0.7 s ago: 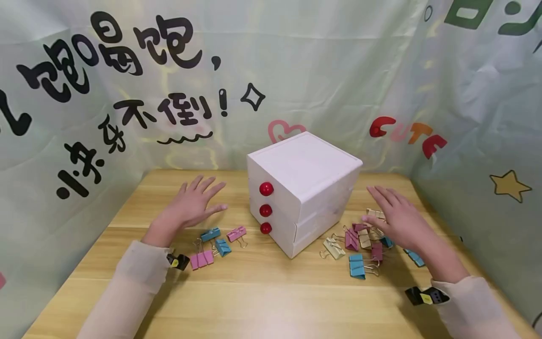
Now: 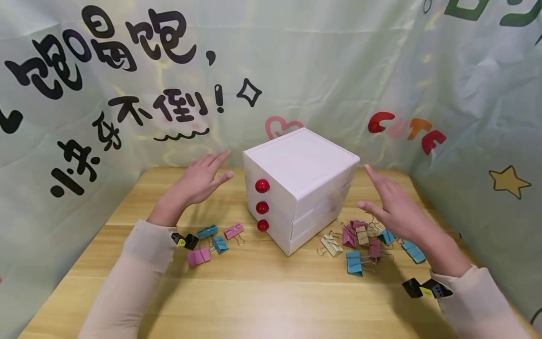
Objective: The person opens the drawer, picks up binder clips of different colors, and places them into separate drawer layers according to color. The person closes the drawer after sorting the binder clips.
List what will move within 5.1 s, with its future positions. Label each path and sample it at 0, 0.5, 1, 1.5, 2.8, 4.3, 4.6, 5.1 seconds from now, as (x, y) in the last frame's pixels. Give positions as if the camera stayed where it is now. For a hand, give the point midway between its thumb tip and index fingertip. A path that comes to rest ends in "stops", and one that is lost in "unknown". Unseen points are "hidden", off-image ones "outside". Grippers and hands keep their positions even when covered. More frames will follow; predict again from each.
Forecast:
white three-drawer cabinet: (299, 186) (299, 186) (299, 186) (297, 182) (289, 180) (285, 181) (285, 179) (286, 174)
white drawer with red knob: (268, 187) (268, 187) (268, 187) (271, 187) (270, 188) (279, 192) (281, 190) (286, 184)
right hand: (368, 187) (356, 180) (341, 183) (339, 177) (294, 180) (305, 176) (305, 172) (307, 166)

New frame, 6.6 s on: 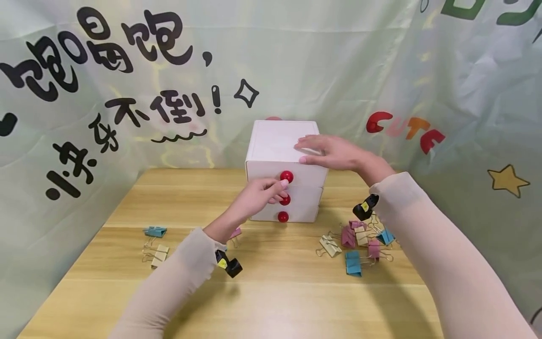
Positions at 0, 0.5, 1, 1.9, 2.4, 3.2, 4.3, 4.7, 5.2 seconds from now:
white drawer with red knob: (286, 174) (287, 174) (287, 176) (287, 187) (288, 189) (292, 191) stops
left hand: (292, 188) (297, 180) (296, 178) (295, 197) (291, 206) (261, 225) (235, 211) (239, 218) (242, 228)

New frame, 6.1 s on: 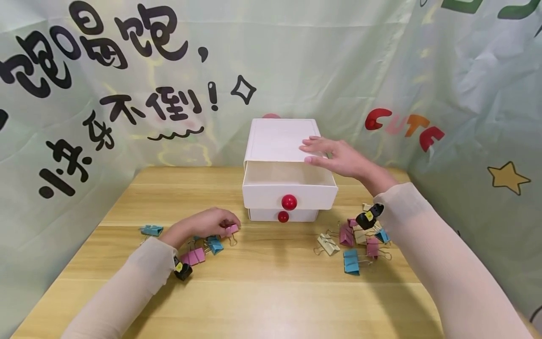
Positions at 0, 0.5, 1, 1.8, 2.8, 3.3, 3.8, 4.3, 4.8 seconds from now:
pink binder clip: (231, 230) (231, 222) (230, 206) (234, 177) (262, 172) (270, 177) stops
left hand: (240, 231) (239, 221) (236, 206) (240, 177) (266, 170) (277, 173) (274, 175) (260, 176) (232, 185)

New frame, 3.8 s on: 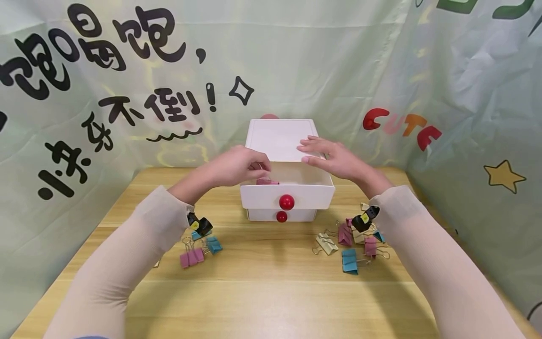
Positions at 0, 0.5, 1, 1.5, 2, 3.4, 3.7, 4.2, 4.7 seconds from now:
pink binder clip: (191, 258) (191, 258) (191, 258) (191, 258) (191, 258) (189, 262) (187, 262) (195, 255) (197, 248)
left hand: (272, 175) (257, 176) (230, 185) (216, 208) (208, 227) (191, 263) (191, 264) (198, 258) (201, 250)

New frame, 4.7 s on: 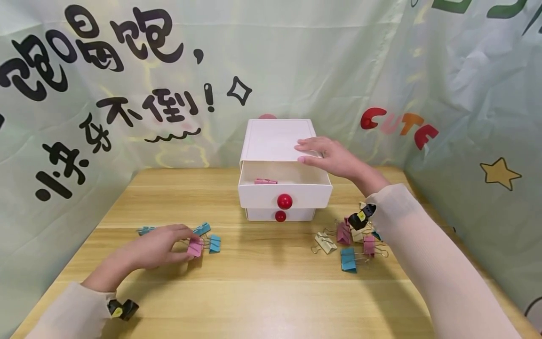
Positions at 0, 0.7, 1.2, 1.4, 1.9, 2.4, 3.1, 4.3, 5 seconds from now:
pink binder clip: (196, 248) (203, 226) (215, 212) (219, 206) (230, 186) (245, 171) (272, 173) (283, 183) (283, 183)
left hand: (200, 250) (206, 228) (218, 215) (222, 208) (235, 187) (250, 172) (276, 174) (266, 152) (266, 153)

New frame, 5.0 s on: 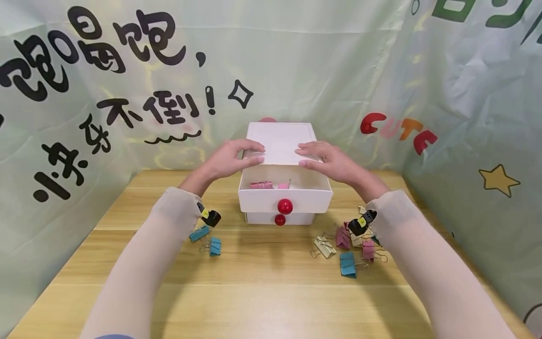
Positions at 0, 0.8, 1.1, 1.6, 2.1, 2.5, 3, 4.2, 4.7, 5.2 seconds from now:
pink binder clip: (343, 238) (343, 238) (343, 238) (343, 238) (343, 238) (343, 238) (343, 238) (343, 240) (345, 238) (351, 204)
right hand: (303, 158) (312, 158) (322, 158) (350, 179) (358, 198) (355, 211) (351, 226) (345, 242) (348, 237) (358, 207)

